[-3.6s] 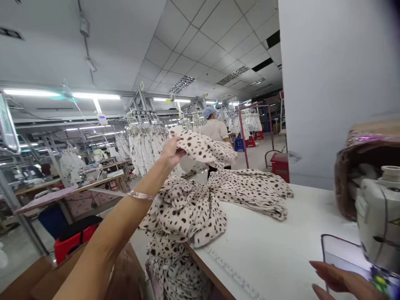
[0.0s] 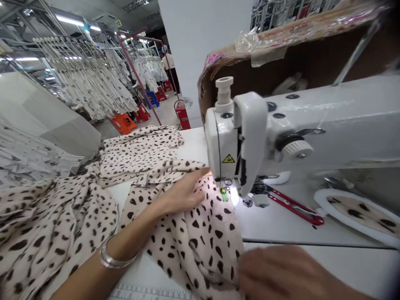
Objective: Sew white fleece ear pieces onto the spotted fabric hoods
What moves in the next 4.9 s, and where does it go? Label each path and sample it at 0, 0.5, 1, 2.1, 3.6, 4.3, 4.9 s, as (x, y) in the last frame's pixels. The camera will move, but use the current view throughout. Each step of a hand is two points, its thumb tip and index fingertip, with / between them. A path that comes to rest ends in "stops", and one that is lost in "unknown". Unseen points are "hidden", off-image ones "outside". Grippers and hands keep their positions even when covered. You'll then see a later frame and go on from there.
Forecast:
spotted fabric hood: (188, 229) (184, 227) (170, 213) (181, 224) (179, 235) (176, 237) (176, 237)
white-edged fleece ear piece: (275, 178) (269, 198) (262, 224) (208, 214) (203, 207) (213, 229) (213, 230)
left hand: (202, 190)/(214, 177) (195, 186)/(208, 193) (235, 237)/(236, 216) (214, 210)/(215, 204) (214, 208)/(215, 202) (197, 177)/(227, 202) (198, 176)/(227, 202)
right hand: (257, 266)/(246, 261) (275, 166)/(283, 175) (271, 207)/(258, 198) (236, 280)/(226, 265) unknown

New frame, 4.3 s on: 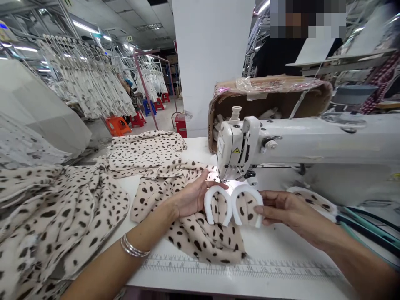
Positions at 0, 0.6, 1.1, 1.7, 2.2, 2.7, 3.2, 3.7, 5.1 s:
white-edged fleece ear piece: (218, 206) (218, 206) (217, 205) (217, 204) (218, 204) (209, 203) (211, 209) (212, 215) (213, 211)
white-edged fleece ear piece: (248, 206) (247, 209) (246, 210) (244, 210) (253, 214) (223, 211) (220, 210) (220, 205) (253, 206)
left hand: (209, 167)/(228, 188) (209, 166)/(229, 187) (205, 166)/(228, 185) (208, 165)/(228, 185) (222, 195)/(224, 186) (214, 169)/(224, 190) (228, 189)/(229, 193) (223, 200)/(225, 188) (214, 204)/(217, 195)
right hand: (254, 209)/(247, 205) (249, 209)/(244, 206) (249, 212)/(243, 209) (246, 210)/(238, 207) (252, 205)/(248, 211) (225, 202)/(228, 215) (220, 203)/(229, 213) (220, 200)/(222, 197) (251, 199)/(242, 197)

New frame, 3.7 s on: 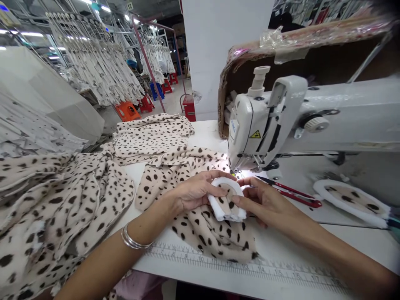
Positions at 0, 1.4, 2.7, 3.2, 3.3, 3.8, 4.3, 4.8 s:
spotted fabric hood: (194, 207) (194, 207) (183, 193) (184, 191) (183, 192) (181, 191) (185, 190) (186, 190)
white-edged fleece ear piece: (219, 210) (220, 205) (230, 197) (230, 195) (231, 195) (228, 195) (236, 195) (239, 195)
white-edged fleece ear piece: (228, 199) (269, 203) (283, 201) stops
left hand: (233, 195)/(235, 180) (222, 197)/(226, 187) (225, 187)/(226, 189) (229, 182)/(228, 187) (228, 183)/(228, 188) (226, 186)/(226, 187) (235, 191)/(247, 191) (231, 198)/(244, 195)
right hand: (228, 195)/(232, 189) (268, 194)/(256, 190) unknown

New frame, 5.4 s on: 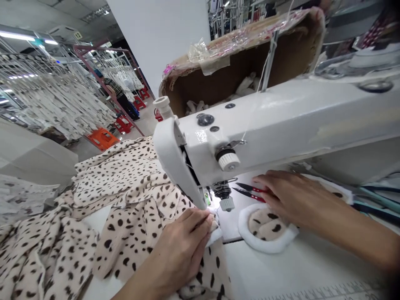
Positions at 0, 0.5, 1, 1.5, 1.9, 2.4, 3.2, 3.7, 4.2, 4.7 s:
spotted fabric hood: (156, 238) (154, 231) (151, 230) (153, 232) (154, 232) (154, 231) (152, 228) (153, 226) (152, 222) (155, 218)
white-edged fleece ear piece: (212, 227) (211, 228) (210, 229) (209, 226) (206, 217) (205, 216) (203, 215) (203, 211) (196, 205) (196, 200)
red thread snips: (256, 193) (254, 182) (225, 210) (220, 217) (216, 210) (217, 207) (216, 212) (227, 207) (221, 211) (232, 203)
left hand: (209, 231)/(220, 222) (209, 240)/(217, 228) (208, 245)/(215, 228) (202, 234)/(214, 222) (201, 226)/(211, 213) (199, 224)/(210, 212) (192, 224)/(208, 215) (191, 218)/(205, 213) (201, 215)/(207, 215) (193, 209)/(202, 212)
right hand: (264, 190)/(258, 188) (265, 190)/(254, 187) (238, 207)/(232, 203) (228, 220)/(222, 216) (226, 207)/(236, 213) (226, 206)/(228, 210) (223, 211)/(234, 219) (228, 207)/(244, 219) (226, 211)/(233, 213) (228, 217)/(221, 207)

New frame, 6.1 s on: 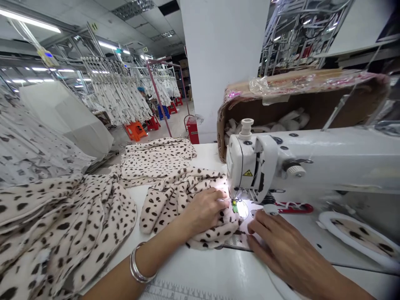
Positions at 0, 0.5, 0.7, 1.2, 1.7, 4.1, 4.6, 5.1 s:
spotted fabric hood: (188, 203) (176, 227) (172, 230) (181, 227) (189, 220) (205, 236) (201, 240) (198, 229)
white-edged fleece ear piece: (224, 198) (200, 217) (202, 217) (202, 222) (192, 203) (218, 183) stops
white-edged fleece ear piece: (284, 283) (284, 283) (284, 283) (284, 283) (284, 283) hidden (245, 236) (230, 230)
left hand: (218, 206)/(228, 209) (202, 219)/(206, 200) (192, 213)/(200, 210) (190, 211)/(199, 214) (186, 198)/(188, 200) (228, 236)/(242, 238) (246, 232)/(244, 218) (232, 229)/(231, 221)
right hand: (252, 235)/(250, 237) (270, 215)/(273, 223) (220, 245)/(222, 224) (237, 256)/(215, 238) (244, 236)/(225, 222) unknown

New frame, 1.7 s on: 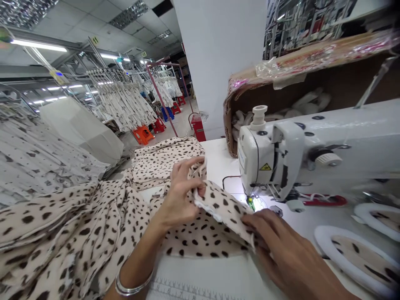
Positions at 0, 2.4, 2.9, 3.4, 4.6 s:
spotted fabric hood: (203, 221) (222, 237) (218, 242) (213, 229) (210, 235)
white-edged fleece ear piece: (205, 203) (231, 179) stops
white-edged fleece ear piece: (359, 260) hidden (263, 236) (245, 231) (250, 237)
left hand: (198, 198)/(200, 199) (248, 236)/(264, 237) (268, 231)/(264, 216) (250, 227)/(249, 219) (259, 237)/(251, 216)

